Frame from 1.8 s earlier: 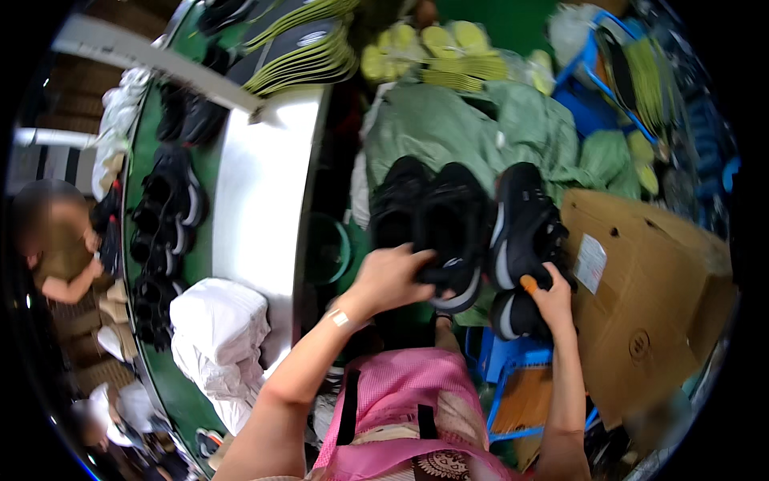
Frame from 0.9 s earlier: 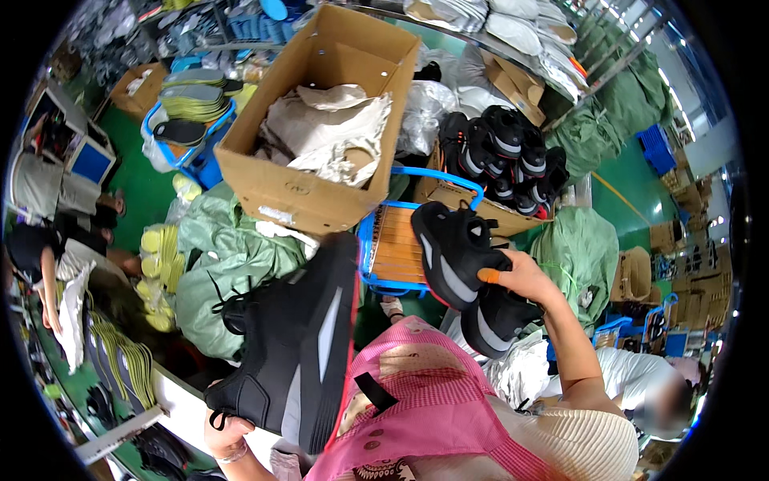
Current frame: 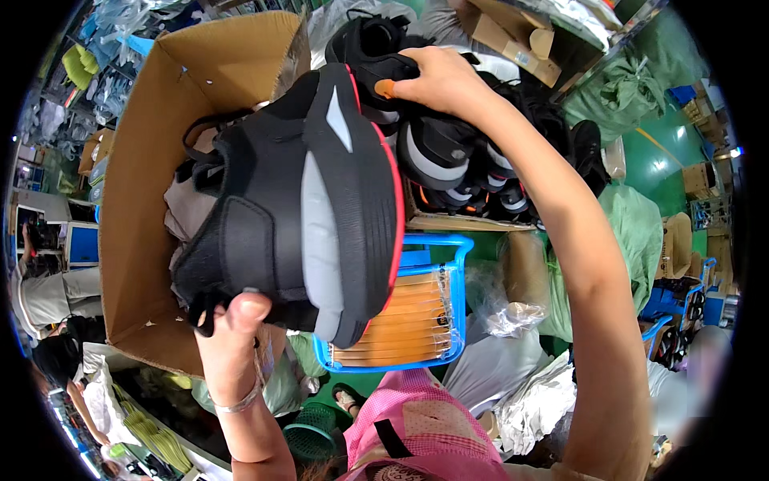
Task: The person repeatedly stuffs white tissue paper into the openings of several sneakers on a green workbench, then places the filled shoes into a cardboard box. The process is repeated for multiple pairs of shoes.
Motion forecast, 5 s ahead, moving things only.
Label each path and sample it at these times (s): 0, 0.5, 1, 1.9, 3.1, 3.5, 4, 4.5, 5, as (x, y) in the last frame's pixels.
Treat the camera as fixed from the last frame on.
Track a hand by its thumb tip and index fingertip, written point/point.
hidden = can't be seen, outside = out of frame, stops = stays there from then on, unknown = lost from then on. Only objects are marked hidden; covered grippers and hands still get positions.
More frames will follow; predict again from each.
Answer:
pair of black sneakers with gray and red soles: (294, 204) (319, 217) (424, 99) (460, 83) stops
blue chair with wooden seat: (399, 309) (399, 309) (377, 313) (393, 321) hidden hidden hidden outside outside
left hand: (266, 290)/(240, 257) (273, 275)/(261, 257) (496, 101)/(435, 82) (423, 320)/(410, 287) outside outside outside outside outside
right hand: (389, 89)/(401, 70) (402, 83)/(411, 68) (416, 232)/(419, 230) (424, 230)/(423, 223) outside outside outside outside (300, 380)/(292, 368)

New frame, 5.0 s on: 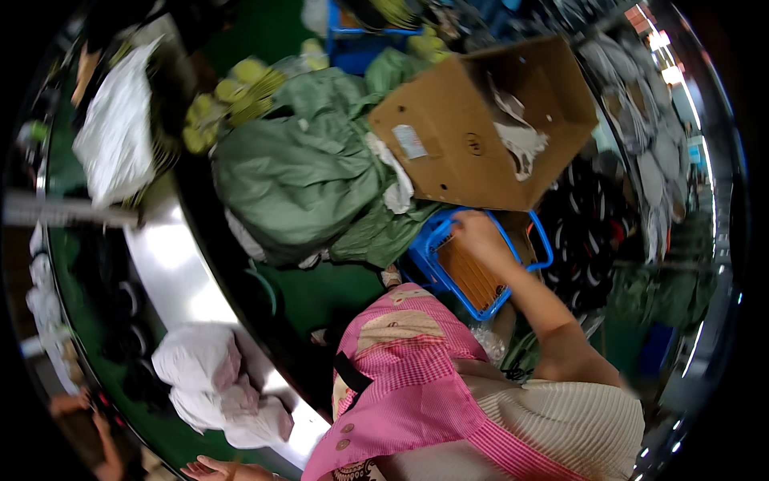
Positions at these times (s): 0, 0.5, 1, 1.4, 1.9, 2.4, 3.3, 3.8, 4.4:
stack of white tissue shoe stuffers: hidden hidden hidden (626, 127) (626, 127) (626, 127) (619, 132) (610, 124) (597, 160)
left hand: (197, 418)/(175, 423) (434, 180)/(452, 130) (488, 172)/(500, 134) (486, 170)/(493, 131) (501, 158)/(490, 128) (631, 132)/(621, 122) (626, 140)/(620, 137) (620, 128)/(613, 123) (621, 184)/(596, 164)
right hand: (456, 231)/(454, 219) (528, 242)/(536, 236) (527, 242)/(532, 240) (524, 239)/(528, 239) (523, 240)/(524, 239) (641, 147)/(643, 146) (631, 141)/(635, 141) (628, 136)/(624, 134) (624, 179)/(611, 168)

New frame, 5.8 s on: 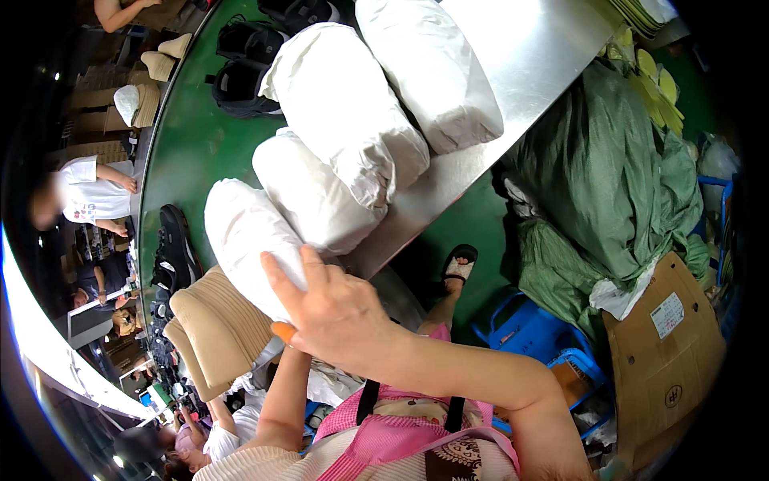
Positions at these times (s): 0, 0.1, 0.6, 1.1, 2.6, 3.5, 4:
black sneaker with insole logo: (246, 90) (246, 90) (246, 90) (246, 90) (282, 53) (279, 57) (272, 58)
stack of white tissue shoe stuffers: (256, 244) (262, 247) (264, 241) (228, 246) (225, 217) stops
left hand: (273, 290)/(287, 269) (274, 288)/(286, 268) (332, 323)/(278, 290) (252, 299)/(242, 288) (252, 33)/(260, 43) (254, 48)/(265, 42) (250, 63)/(259, 45)
right hand: (288, 322)/(268, 251) (292, 321)/(274, 246) (275, 288)/(269, 217) (274, 294)/(217, 256) (318, 13)/outside (312, 23)/(306, 8) (299, 27)/(290, 11)

